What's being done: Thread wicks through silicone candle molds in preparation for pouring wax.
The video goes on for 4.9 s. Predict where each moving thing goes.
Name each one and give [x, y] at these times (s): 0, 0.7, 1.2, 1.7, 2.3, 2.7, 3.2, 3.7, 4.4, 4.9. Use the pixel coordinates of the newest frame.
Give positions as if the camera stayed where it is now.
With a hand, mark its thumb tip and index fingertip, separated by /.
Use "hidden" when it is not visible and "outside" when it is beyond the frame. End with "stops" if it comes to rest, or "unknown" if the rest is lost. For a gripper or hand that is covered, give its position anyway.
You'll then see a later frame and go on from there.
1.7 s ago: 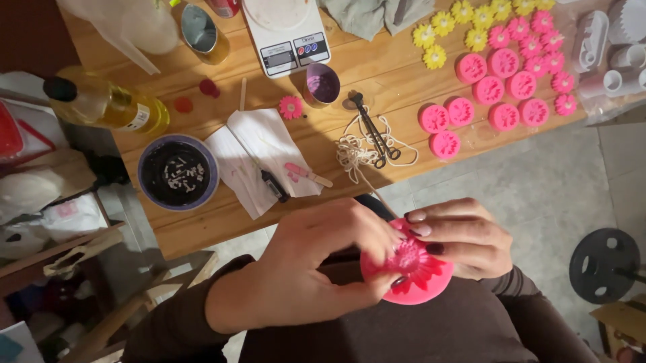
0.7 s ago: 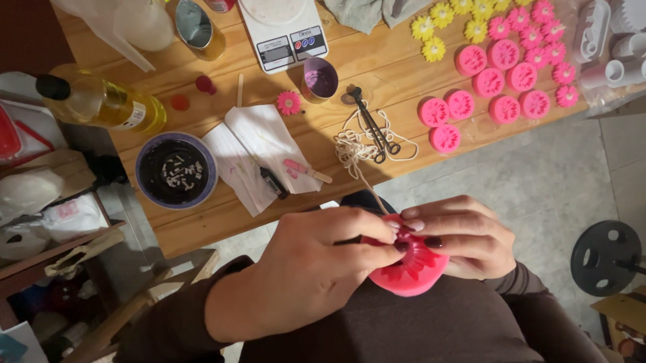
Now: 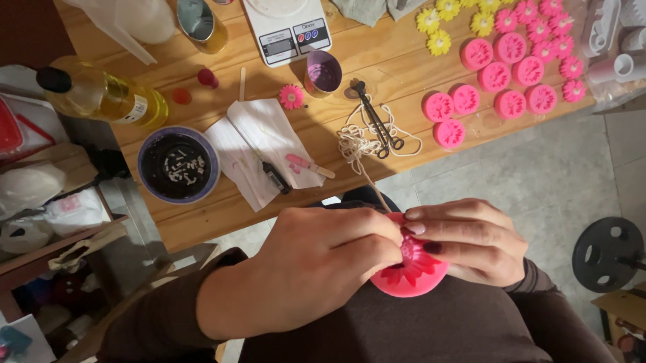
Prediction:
round pink silicone flower mold: [408, 257] [390, 261] [386, 255] [387, 247] [397, 263] [378, 219] [249, 137] [251, 145] [237, 154] [247, 153]
black wick trimmer scissors: [376, 118] [376, 118] [376, 118] [376, 118] [376, 118] [376, 118] [376, 118] [380, 110] [391, 111] [354, 196]
left hand: [395, 262]/[392, 257] [376, 261]/[379, 253] [374, 254]/[372, 244] [366, 293]/[375, 245] [380, 265]/[387, 266] [351, 209]/[356, 207] [243, 136]/[244, 130] [235, 145]/[237, 115] [212, 154]/[248, 149] [252, 145]/[259, 134]
right hand: [414, 263]/[433, 243] [413, 262]/[414, 240] [415, 257]/[410, 242] [415, 250]/[420, 236] [423, 263]/[422, 248] [390, 217]/[402, 196] [371, 91]/[378, 92] [394, 147]/[403, 127] [408, 136]/[410, 125] [404, 215]/[368, 215]

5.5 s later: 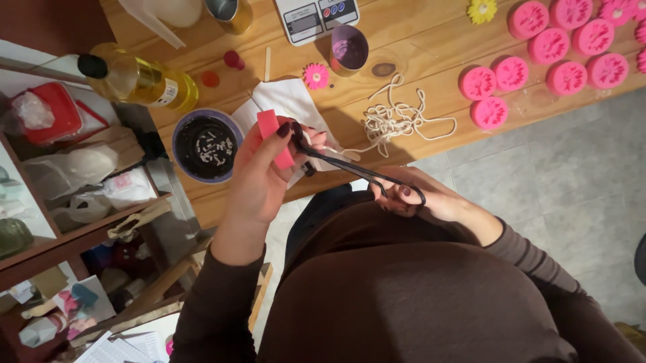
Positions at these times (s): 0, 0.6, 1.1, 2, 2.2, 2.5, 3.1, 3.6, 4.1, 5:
round pink silicone flower mold: [275, 138] [277, 138] [276, 138] [304, 136] [340, 131] [397, 129] [498, 130] [467, 74] [487, 55] [491, 51]
black wick trimmer scissors: [353, 168] [351, 167] [352, 165] [358, 137] [372, 149] [372, 142] [371, 128] stops
left hand: [280, 131]/[291, 127] [282, 127]/[297, 130] [282, 128]/[296, 128] [278, 126]/[298, 115] [311, 118]/[328, 109] [387, 132]/[385, 118] [489, 135]/[494, 118] [463, 63]/[461, 63] [474, 63]/[475, 53] [475, 66]/[475, 44]
right hand: [404, 193]/[378, 199] [398, 193]/[377, 191] [398, 191]/[378, 188] [380, 158]/[379, 141] [385, 160]/[384, 140] [439, 144]/[440, 136] [500, 137]/[517, 126] [536, 145]/[537, 138] [520, 89]/[518, 80] [506, 60]/[508, 56]

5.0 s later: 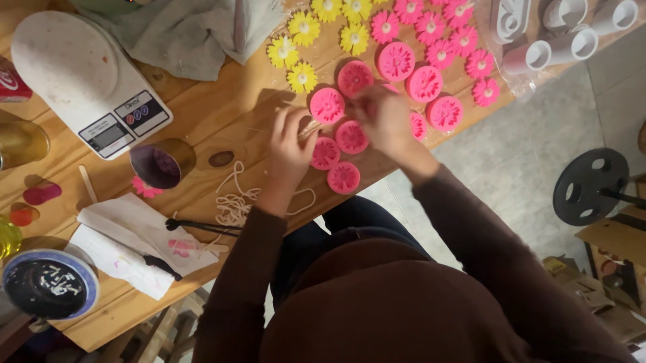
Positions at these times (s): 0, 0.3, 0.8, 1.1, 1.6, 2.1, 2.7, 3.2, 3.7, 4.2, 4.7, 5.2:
round pink silicone flower mold: [351, 136] [359, 142] [263, 261] [173, 281] outside outside outside outside outside outside outside outside
tangled white wick string: [235, 205] [235, 205] [235, 205] [255, 209] [173, 315] outside outside outside outside outside outside outside
left hand: [318, 129]/[306, 110] [286, 192]/[287, 189] [260, 277]/[256, 270] [171, 286]/[180, 266] [125, 350]/[129, 321] outside outside outside outside outside outside outside
right hand: [353, 107]/[355, 101] [373, 138]/[381, 138] [284, 235]/[291, 233] [244, 182]/[241, 180] [221, 292]/[217, 293] outside outside outside outside outside outside outside

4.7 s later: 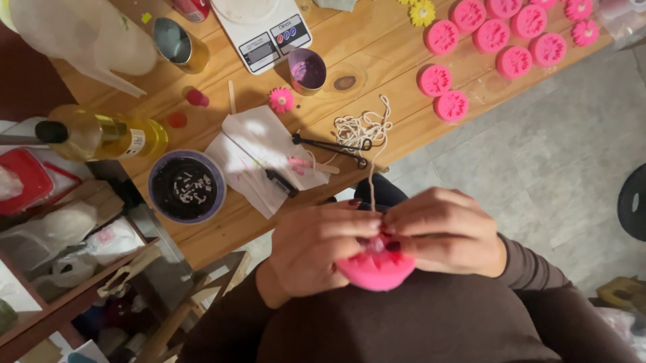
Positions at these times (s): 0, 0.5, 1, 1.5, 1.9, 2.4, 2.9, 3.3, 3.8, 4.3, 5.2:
round pink silicone flower mold: [376, 262] [393, 279] [393, 283] [386, 274] [396, 270] [375, 184] [365, 182] [353, 215] [361, 262] [370, 261] [326, 135]
left hand: [365, 247]/[358, 234] [368, 284]/[373, 262] [371, 279]/[366, 265] [400, 273]/[378, 255] [384, 261]/[381, 256] [364, 208]/[353, 166] [359, 198]/[349, 167] [354, 203]/[331, 189] [353, 248]/[341, 244] [349, 248]/[349, 249] [320, 159]/[313, 142]
right hand: [392, 257]/[402, 244] [421, 273]/[421, 263] [419, 272]/[422, 265] [414, 277]/[428, 272] [432, 273]/[435, 262] [401, 194]/[396, 169] [388, 202]/[394, 180] [370, 229]/[386, 217] [385, 249]/[383, 237] [392, 251]/[385, 250] [380, 106]/[379, 103]

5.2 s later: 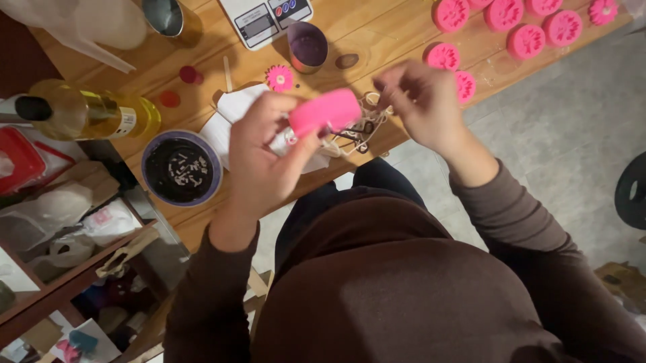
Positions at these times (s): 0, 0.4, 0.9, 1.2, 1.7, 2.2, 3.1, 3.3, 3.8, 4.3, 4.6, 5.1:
round pink silicone flower mold: [325, 113] [306, 86] [379, 82] [340, 29] [259, 83] [253, 118] [280, 133] [281, 132] [301, 106] [304, 99] [308, 100] [314, 96]
tangled white wick string: [361, 123] [361, 123] [361, 123] [361, 123] [361, 123] [361, 123] [361, 123] [361, 123] [361, 123] [361, 123] [361, 123] [337, 101]
black wick trimmer scissors: [343, 135] [336, 127] [341, 124] [344, 121] [333, 120] [372, 156] [343, 158] [344, 156] [364, 138] [357, 124] [338, 127] [338, 127]
left hand: [318, 139]/[311, 120] [310, 96]/[301, 84] [379, 93]/[371, 62] [359, 68]/[343, 12] [265, 58]/[276, 67] [254, 94]/[267, 95] [279, 106]/[294, 114] [280, 104]/[294, 115] [296, 71]/[307, 89] [295, 65]/[312, 78] [303, 65]/[319, 81] [307, 63]/[319, 63]
right hand: [383, 86]/[382, 83] [368, 147]/[367, 131] [343, 151]/[344, 123] [374, 104]/[385, 66] [359, 147]/[355, 136] [412, 181]/[398, 166] [392, 176]/[371, 178] [394, 177]/[372, 176] [405, 148]/[388, 148] [392, 130]/[387, 117] [373, 104]/[366, 91] [322, 94]/[317, 87]

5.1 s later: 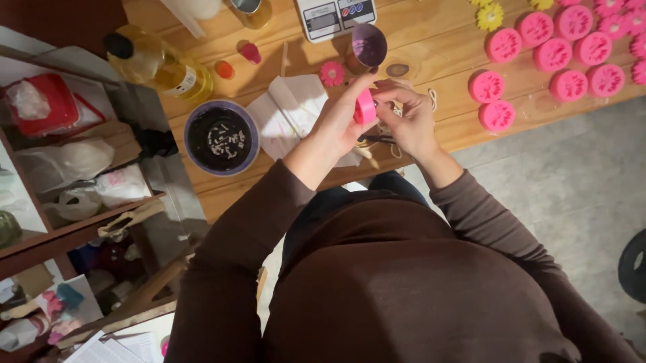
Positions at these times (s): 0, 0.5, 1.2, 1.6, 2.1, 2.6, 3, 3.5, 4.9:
round pink silicone flower mold: [364, 107] [365, 108] [319, 119] [316, 120] [326, 122] [326, 122] [325, 122] [325, 121] [463, 133]
black wick trimmer scissors: [380, 139] [380, 139] [397, 143] [414, 159] [382, 152] [381, 149] [380, 149] [379, 151] [383, 126]
left hand: [367, 75]/[375, 78] [371, 78]/[376, 79] [324, 90]/[337, 103] [318, 90]/[336, 103] [327, 93]/[341, 104] [329, 91]/[347, 108] [329, 91]/[348, 107] [330, 92]/[347, 107] [450, 143]/[452, 123]
right hand: [373, 106]/[371, 99] [374, 101]/[373, 96] [429, 155]/[422, 149] [442, 189]/[428, 177] [417, 173]/[390, 171] [416, 169]/[395, 172] [412, 172]/[397, 174] [404, 176]/[398, 176] [461, 154]/[480, 139]

